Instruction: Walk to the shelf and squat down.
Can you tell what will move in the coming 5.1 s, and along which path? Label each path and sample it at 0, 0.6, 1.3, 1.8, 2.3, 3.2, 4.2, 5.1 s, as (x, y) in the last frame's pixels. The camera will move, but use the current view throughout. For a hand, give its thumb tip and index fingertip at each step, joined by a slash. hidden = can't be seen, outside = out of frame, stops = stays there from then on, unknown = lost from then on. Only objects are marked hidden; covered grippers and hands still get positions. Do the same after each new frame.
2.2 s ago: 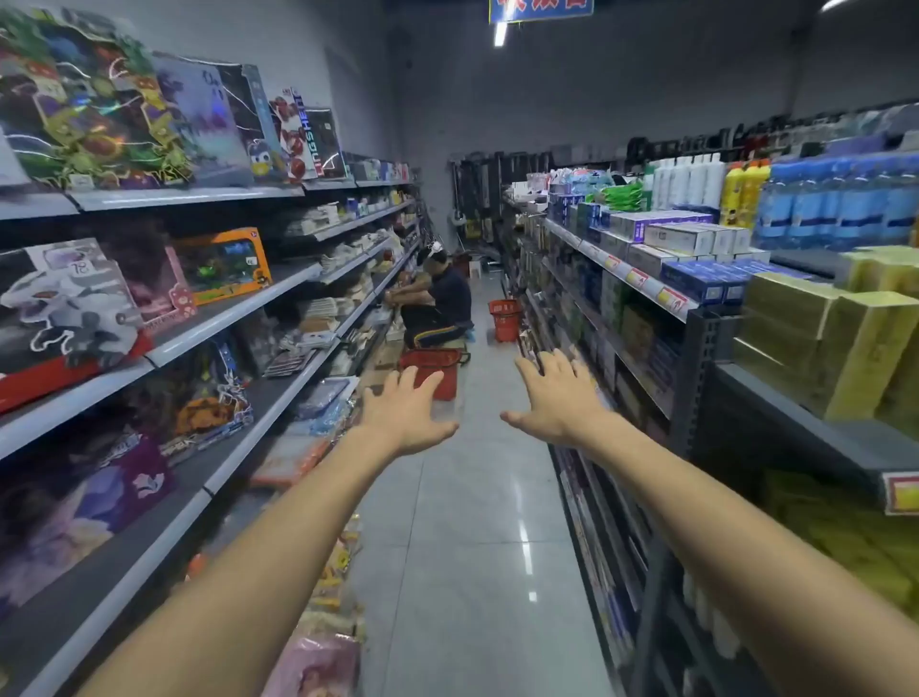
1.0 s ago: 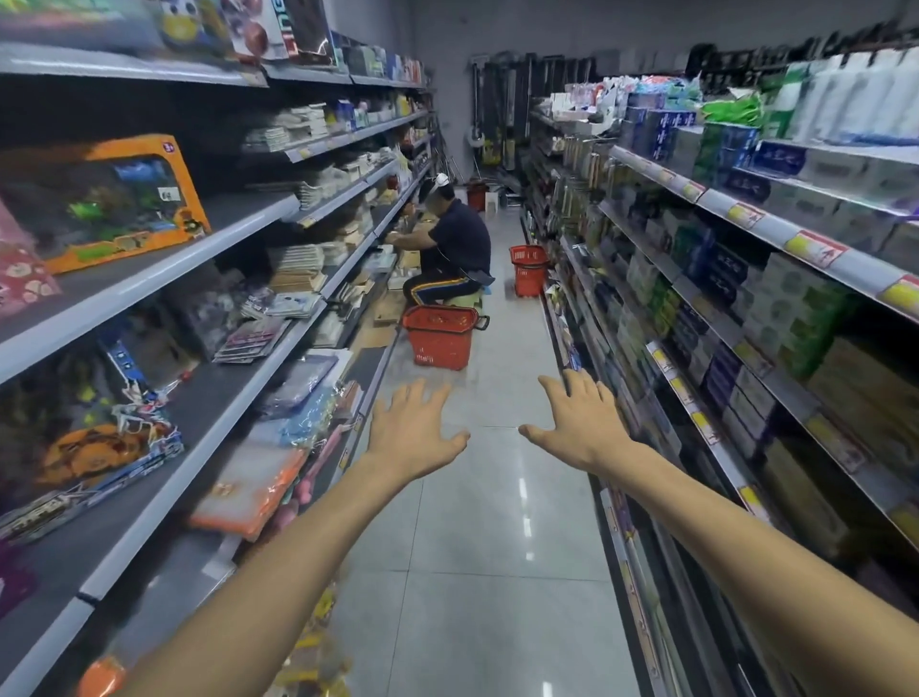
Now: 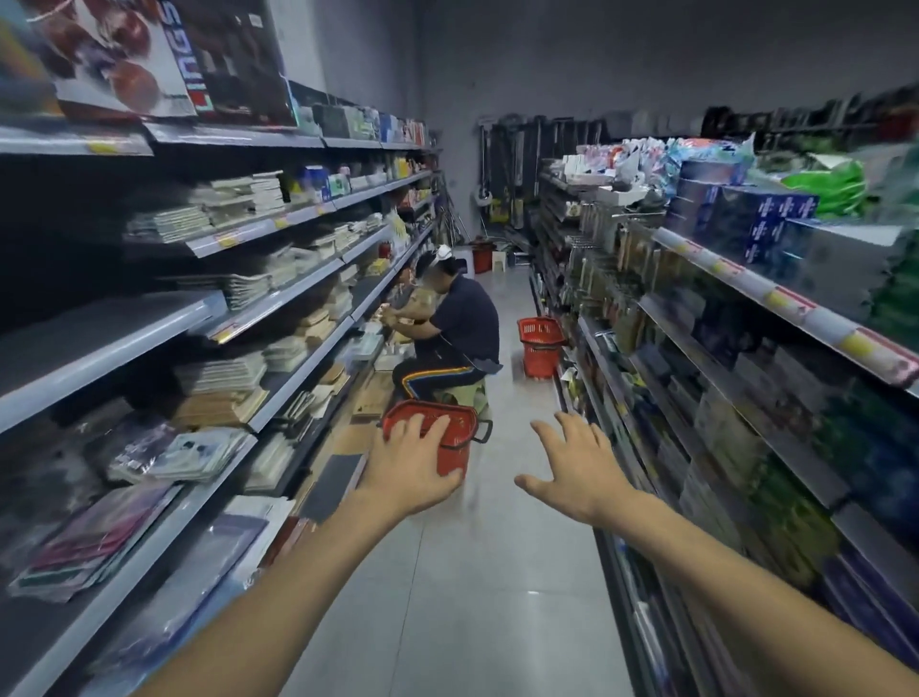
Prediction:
left hand: (464, 467)/(445, 414) (483, 350)/(468, 321) (503, 297)/(493, 278) (507, 288)/(502, 274) (504, 271)/(497, 262) (508, 249)/(503, 241) (528, 242)/(528, 236) (538, 248)/(548, 246)
right hand: (516, 471)/(537, 416) (514, 356)/(524, 327) (530, 301)/(537, 283) (534, 288)/(542, 275) (520, 276)/(527, 266) (515, 251)/(519, 244) (536, 243)/(544, 241) (540, 251)/(553, 252)

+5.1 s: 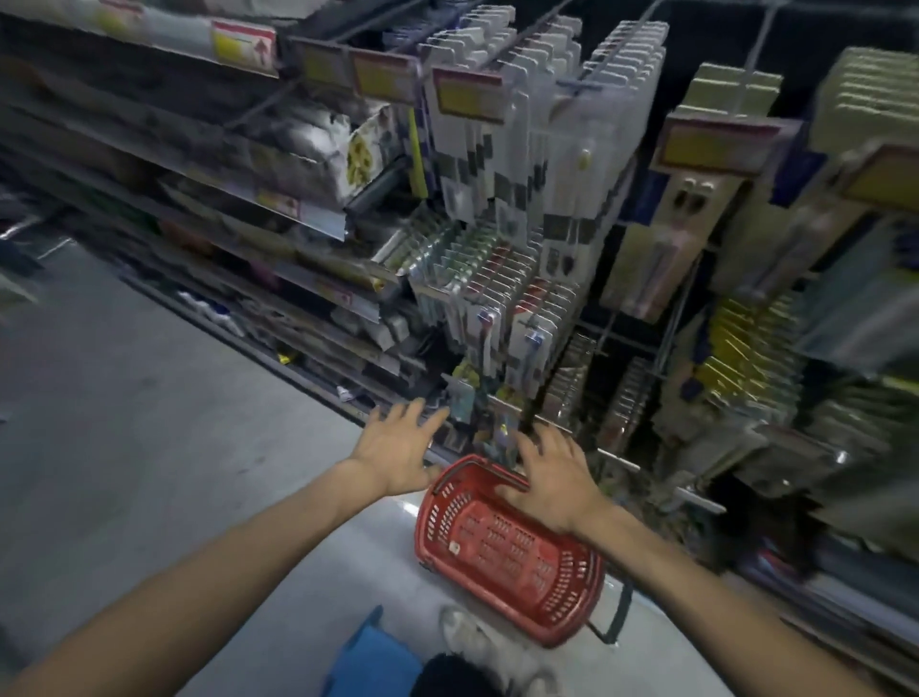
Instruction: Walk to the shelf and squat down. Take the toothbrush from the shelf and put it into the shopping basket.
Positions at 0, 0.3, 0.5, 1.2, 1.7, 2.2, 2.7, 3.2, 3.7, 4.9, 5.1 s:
left hand: (446, 464)/(445, 401) (470, 508)/(474, 443) (467, 516)/(486, 459) (449, 515)/(468, 490) (472, 519)/(488, 495) (453, 539)/(466, 506) (462, 525)/(477, 492) (489, 503)/(503, 481) (480, 521)/(498, 498) (480, 520)/(498, 500) (496, 519)/(510, 496)
right hand: (493, 483)/(515, 425) (519, 524)/(550, 470) (517, 532)/(555, 492) (486, 536)/(511, 518) (482, 538)/(507, 509) (477, 560)/(508, 530) (482, 544)/(508, 514) (511, 526)/(536, 498) (526, 559)/(543, 529) (531, 563)/(546, 539) (524, 548)/(546, 524)

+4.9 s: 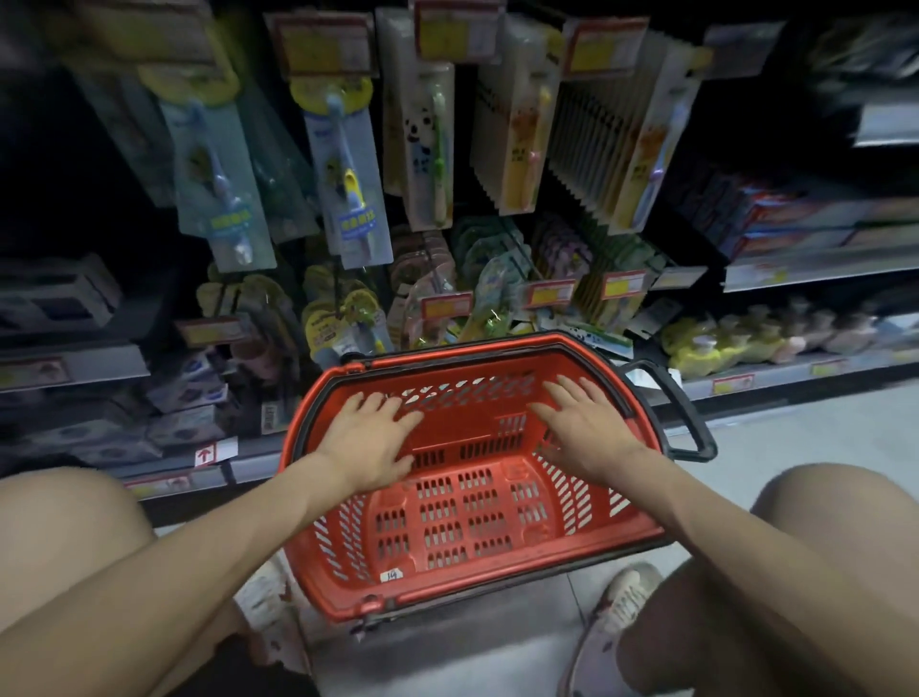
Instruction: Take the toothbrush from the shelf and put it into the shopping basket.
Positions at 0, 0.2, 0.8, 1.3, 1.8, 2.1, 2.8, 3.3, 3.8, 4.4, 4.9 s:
bunch of yellow-white toothbrush packs, blue brush in front: (653, 144) (653, 144) (653, 144) (653, 144) (656, 149) (655, 151) (653, 150) (655, 153) (657, 157) (659, 162) (682, 166)
left hand: (414, 455)/(421, 405) (448, 403)/(443, 351) (517, 262)/(508, 226) (598, 187)/(594, 170) (659, 109)/(629, 81) (662, 100)/(643, 82) (668, 99)/(653, 83) (671, 97)/(665, 74) (673, 103)/(680, 94) (695, 94)/(683, 89) (720, 100)/(711, 89)
right hand: (539, 448)/(530, 400) (525, 415)/(526, 353) (539, 233)/(560, 201) (637, 151)/(646, 147) (672, 134)/(689, 105) (670, 128)/(688, 93) (663, 129)/(675, 95) (667, 126)/(676, 91) (675, 106)/(684, 90) (677, 115)/(678, 100) (706, 110)/(713, 91)

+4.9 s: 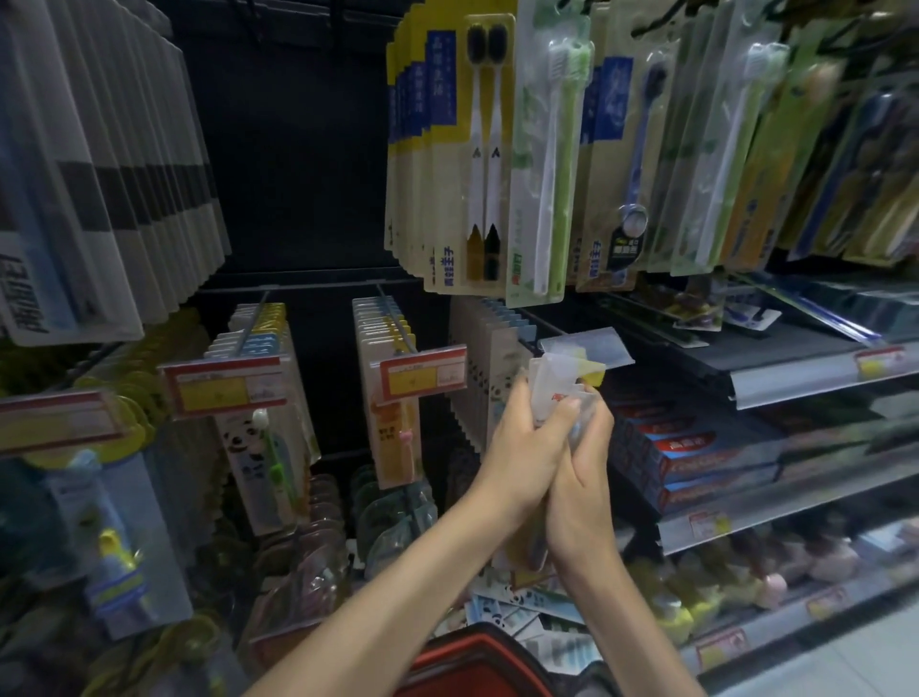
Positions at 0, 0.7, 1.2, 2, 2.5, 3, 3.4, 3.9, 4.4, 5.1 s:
bunch of yellow-white toothbrush packs, blue brush in front: (557, 453) (417, 618) (315, 666) (287, 643) (281, 636) (282, 625) (281, 620) (289, 628) stops
bunch of yellow-white toothbrush packs, pink brush in front: (395, 417) (395, 417) (395, 417) (395, 417) (393, 396) (393, 400) (386, 402) (405, 435) (404, 472) (408, 471)
left hand: (572, 397)/(565, 379) (430, 526)/(453, 530) (352, 569)/(365, 556) (353, 545)/(339, 548) (340, 555)/(330, 555) (339, 550)/(325, 535) (337, 545)/(324, 533) (346, 547)/(335, 530) (343, 551)/(343, 538) (337, 554)/(345, 539)
right hand: (559, 410)/(565, 383) (408, 546)/(395, 501) (326, 594)/(320, 528) (389, 469)/(425, 439) (330, 374)/(382, 371) (352, 365)/(378, 377) (355, 358)/(372, 384) (363, 408)/(386, 416) (382, 431)/(413, 413) (383, 429)/(404, 403)

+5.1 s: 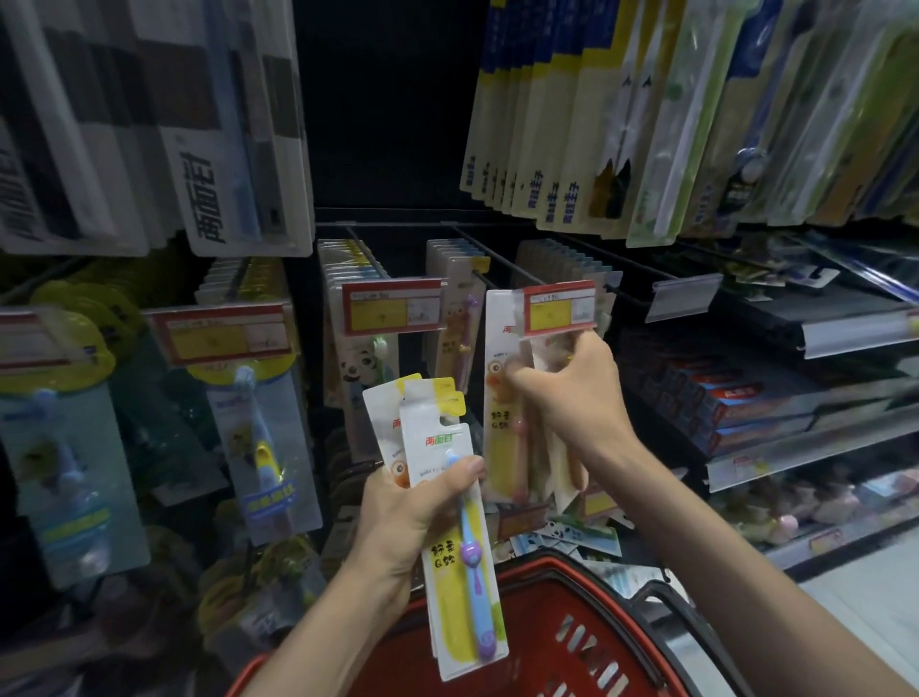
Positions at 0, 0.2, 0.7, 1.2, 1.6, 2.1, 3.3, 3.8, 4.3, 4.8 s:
bunch of yellow-white toothbrush packs, blue brush in front: (451, 532) (445, 527) (446, 525) (447, 562) (434, 597) (437, 609) outside outside outside outside
bunch of yellow-white toothbrush packs, pink brush in front: (524, 402) (522, 400) (541, 454) (518, 560) (493, 592) (495, 606) outside outside outside outside
left hand: (485, 470)/(471, 462) (482, 466)/(468, 458) (484, 471)/(466, 462) (488, 493)/(483, 480) (472, 492)/(487, 499) (452, 483)/(507, 505) (433, 671)/(443, 689) outside outside outside
right hand: (506, 362)/(522, 339) (504, 359)/(525, 333) (529, 422)/(549, 401) (498, 500)/(497, 471) (476, 523)/(475, 507) (472, 538)/(472, 525) outside outside outside outside

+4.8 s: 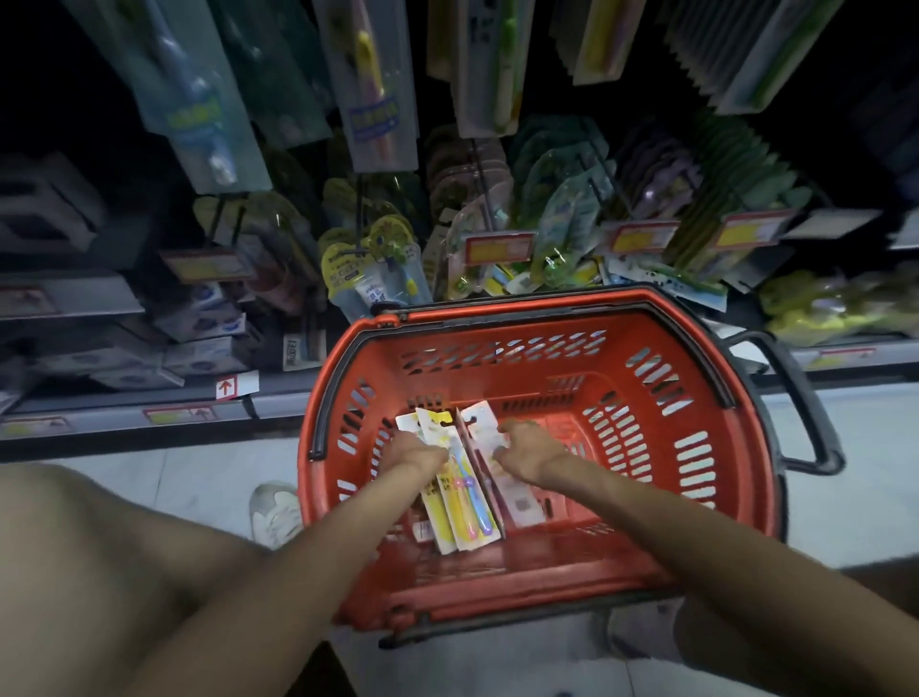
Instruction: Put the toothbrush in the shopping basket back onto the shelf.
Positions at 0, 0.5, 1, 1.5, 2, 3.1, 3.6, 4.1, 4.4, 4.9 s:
red shopping basket: (538, 460) (540, 499) (548, 518) (531, 529) (526, 486) (542, 539) (528, 518) (518, 516) (526, 528) (544, 502)
bunch of yellow-white toothbrush packs, blue brush in front: (438, 484) (428, 530) stops
bunch of yellow-white toothbrush packs, pink brush in front: (485, 474) (477, 522) stops
blue toothbrush pack with yellow top: hidden hidden hidden (548, 335) (548, 335) (590, 419) (590, 513) (581, 510) (562, 481) (564, 325)
left hand: (442, 457)/(419, 457) (414, 412)/(451, 364) (485, 387)/(499, 325) (477, 402)/(490, 336) (474, 400)/(487, 338) (490, 391)/(495, 328) (463, 375)/(487, 321) (452, 371)/(472, 322) (455, 378)/(476, 325) (460, 388)/(473, 346)
right hand: (499, 450)/(502, 432) (538, 530)/(537, 503) (541, 587)/(545, 583) (548, 405)/(532, 402) (539, 360)/(528, 327) (609, 419)/(605, 399) (595, 487)/(595, 481) (585, 491)/(584, 480) (578, 477)/(576, 473) (574, 299)/(601, 300)

